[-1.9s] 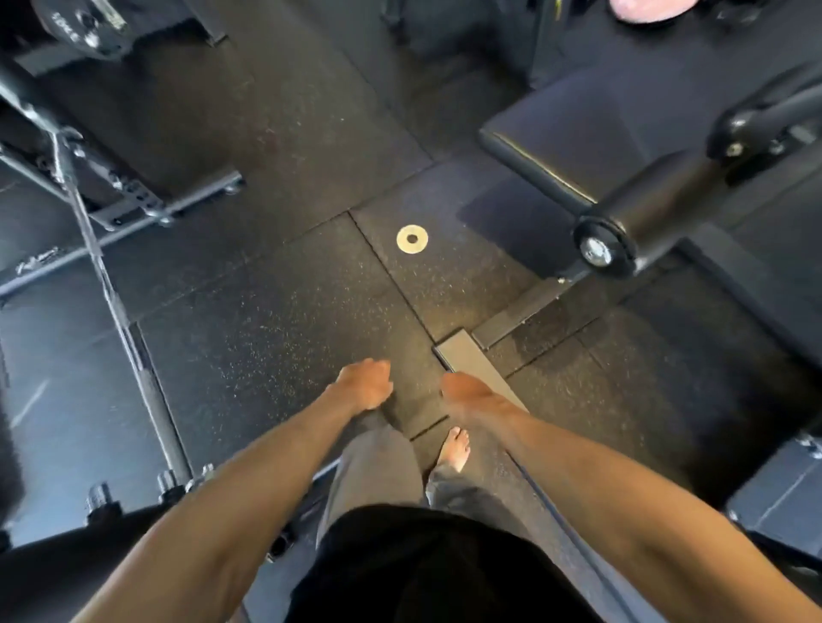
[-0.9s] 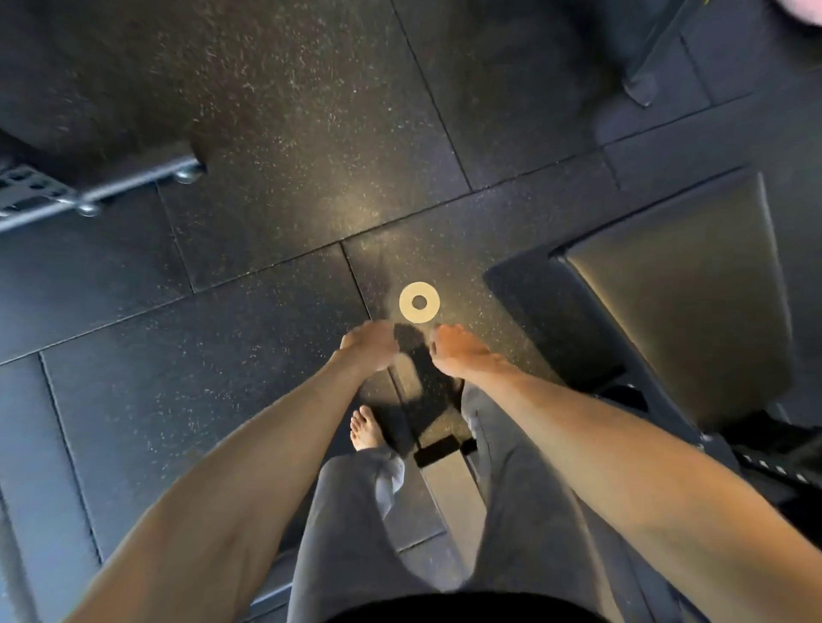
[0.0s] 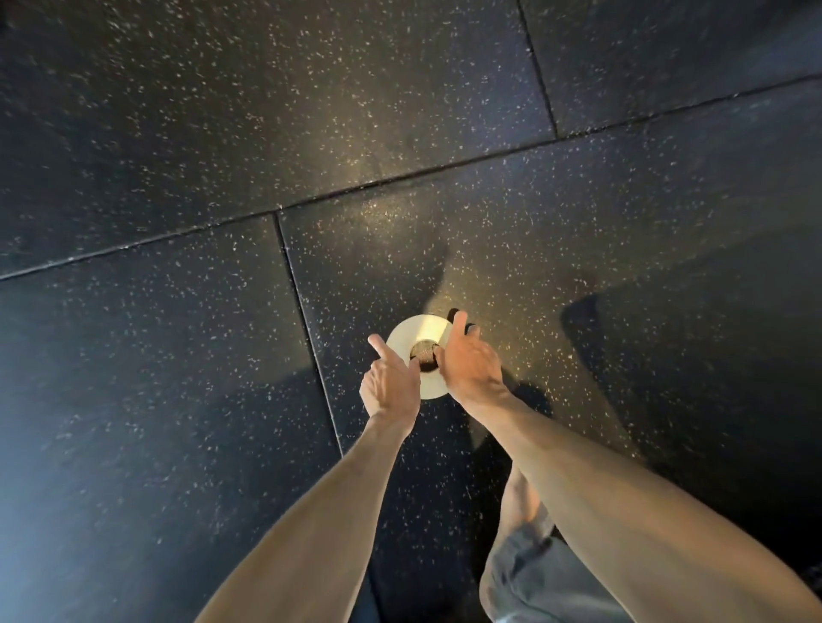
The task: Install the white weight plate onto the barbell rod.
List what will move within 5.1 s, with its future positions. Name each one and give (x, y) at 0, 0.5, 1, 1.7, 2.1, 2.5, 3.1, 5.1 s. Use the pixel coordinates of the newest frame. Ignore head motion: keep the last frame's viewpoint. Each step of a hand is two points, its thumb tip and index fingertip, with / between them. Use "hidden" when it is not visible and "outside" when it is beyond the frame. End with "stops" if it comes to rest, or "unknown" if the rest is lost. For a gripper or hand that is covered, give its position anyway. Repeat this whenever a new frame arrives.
small cream-white weight plate: (425, 356) (318, 415) hidden hidden hidden hidden hidden hidden
left hand: (413, 356)/(369, 337) (262, 448)/(195, 424) unknown
right hand: (437, 349)/(456, 324) (321, 411)/(380, 360) unknown

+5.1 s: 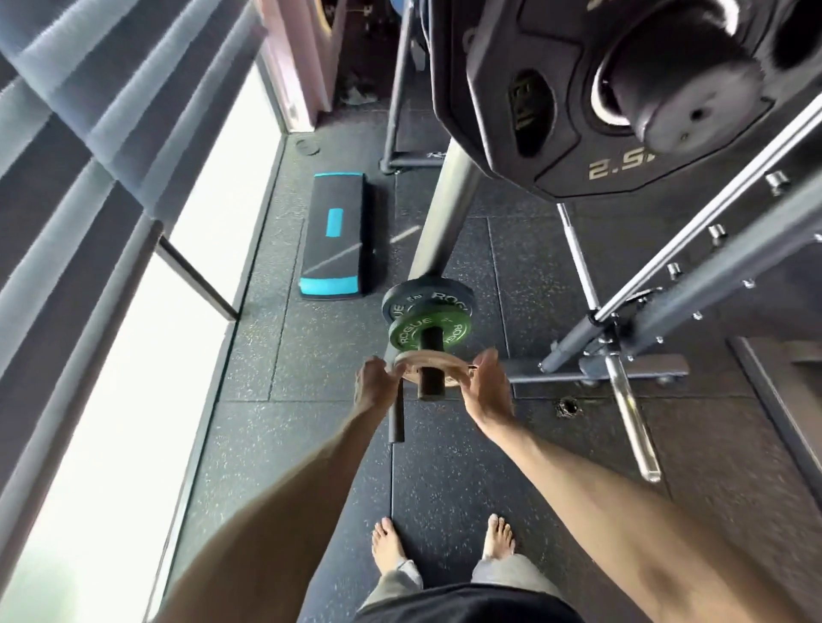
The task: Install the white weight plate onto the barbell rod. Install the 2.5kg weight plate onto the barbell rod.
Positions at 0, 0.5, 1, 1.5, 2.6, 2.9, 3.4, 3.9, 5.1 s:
small cream-white weight plate: (432, 370) (428, 329) (430, 310) (431, 301) (432, 313) stops
black 2.5kg weight plate: (642, 77) (642, 77) (642, 77) (642, 77) (623, 55) (606, 64) (609, 73) (619, 70) (603, 66)
right hand: (442, 359)/(462, 375) (442, 326)/(441, 339) (445, 308)/(437, 310) (438, 305)/(443, 322) outside outside outside outside outside

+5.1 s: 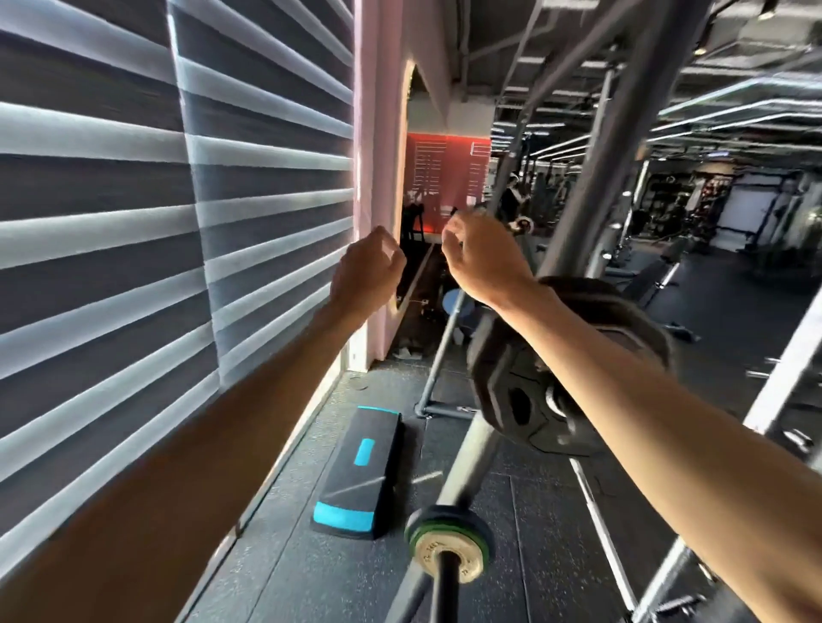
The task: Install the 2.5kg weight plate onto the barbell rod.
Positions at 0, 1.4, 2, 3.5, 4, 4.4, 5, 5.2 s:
left hand: (398, 247)/(394, 248) (318, 360)/(313, 364) (361, 305)/(360, 308) (471, 285)/(470, 288) (475, 293)/(475, 297) (464, 292)/(466, 298) stops
right hand: (446, 231)/(448, 236) (340, 368)/(340, 373) (374, 305)/(376, 309) (473, 283)/(474, 287) (473, 284)/(473, 288) (459, 283)/(459, 286) (458, 294)/(456, 299) (458, 294)/(456, 300)

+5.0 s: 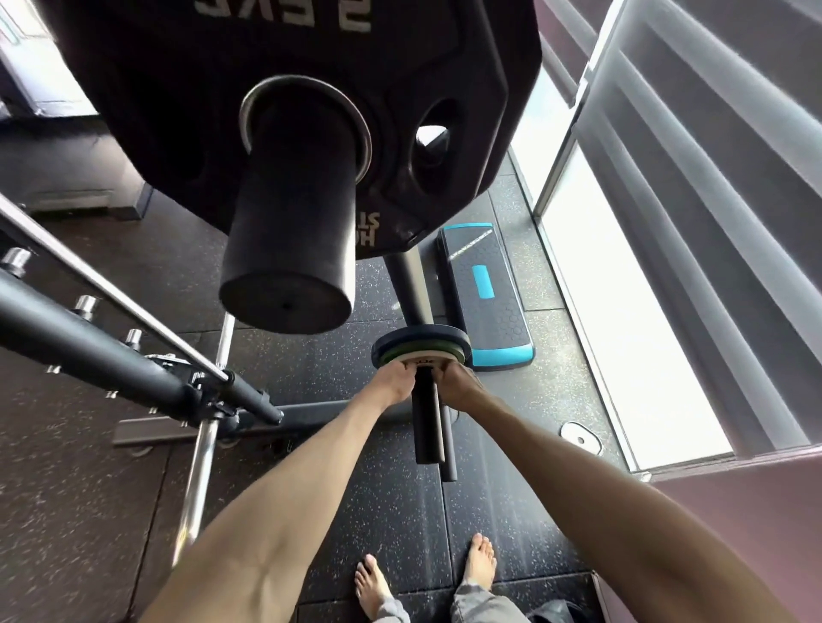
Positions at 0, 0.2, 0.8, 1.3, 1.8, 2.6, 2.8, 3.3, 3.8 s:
black 2.5kg weight plate: (306, 122) (306, 122) (306, 122) (306, 122) (308, 120) (317, 127) (322, 134) (328, 130) (329, 122)
left hand: (409, 362)/(404, 375) (410, 354)/(407, 366) (386, 353)/(378, 367) (242, 258)/(258, 283) outside outside outside outside outside
right hand: (437, 371)/(440, 380) (437, 361)/(439, 367) (452, 363)/(450, 356) (465, 253)/(450, 254) outside outside outside outside outside

